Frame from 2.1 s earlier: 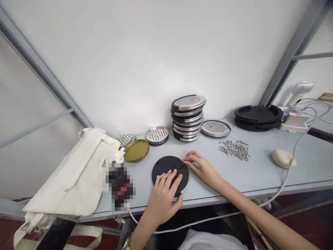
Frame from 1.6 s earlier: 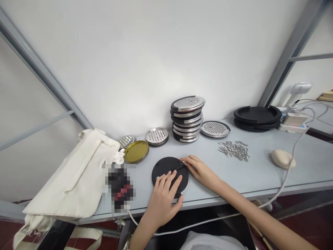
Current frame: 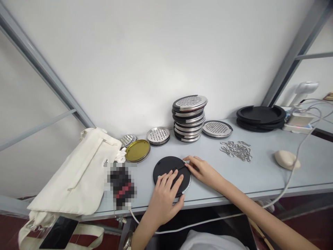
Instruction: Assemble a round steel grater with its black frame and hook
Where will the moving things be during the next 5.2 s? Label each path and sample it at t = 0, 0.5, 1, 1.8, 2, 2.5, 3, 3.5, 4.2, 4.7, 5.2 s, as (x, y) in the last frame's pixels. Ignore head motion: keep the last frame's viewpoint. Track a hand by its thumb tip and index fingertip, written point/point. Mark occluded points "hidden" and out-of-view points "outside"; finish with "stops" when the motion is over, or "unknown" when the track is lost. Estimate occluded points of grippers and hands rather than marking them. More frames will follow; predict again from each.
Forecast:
right hand: (187, 164)/(182, 162) (187, 164)/(181, 163) (187, 164)/(180, 162) (187, 163)/(182, 161) (188, 163)/(182, 161) (188, 164)/(183, 161) (188, 161)/(184, 154) (189, 161)/(184, 157) (187, 162)/(184, 164) stops

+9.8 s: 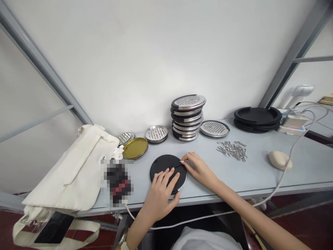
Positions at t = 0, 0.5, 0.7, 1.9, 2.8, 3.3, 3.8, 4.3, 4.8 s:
right hand: (184, 162)/(183, 164) (183, 161)/(178, 161) stops

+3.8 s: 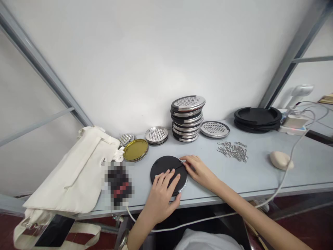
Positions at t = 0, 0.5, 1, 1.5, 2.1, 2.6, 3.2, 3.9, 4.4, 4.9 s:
right hand: (185, 163)/(179, 161) (186, 166)/(177, 160) (185, 165)/(178, 160) (185, 165)/(178, 159) (185, 165)/(178, 159) (185, 164)/(178, 159) (185, 164)/(178, 161) (184, 164)/(179, 162) (184, 163)/(180, 160) (185, 164)/(184, 166)

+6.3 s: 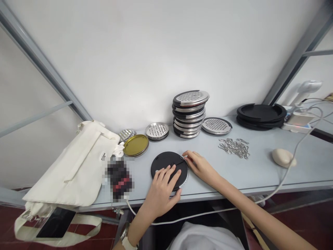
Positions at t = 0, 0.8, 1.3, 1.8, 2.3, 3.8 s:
right hand: (186, 158)/(183, 160) (185, 158)/(180, 159) (186, 160)/(178, 158) stops

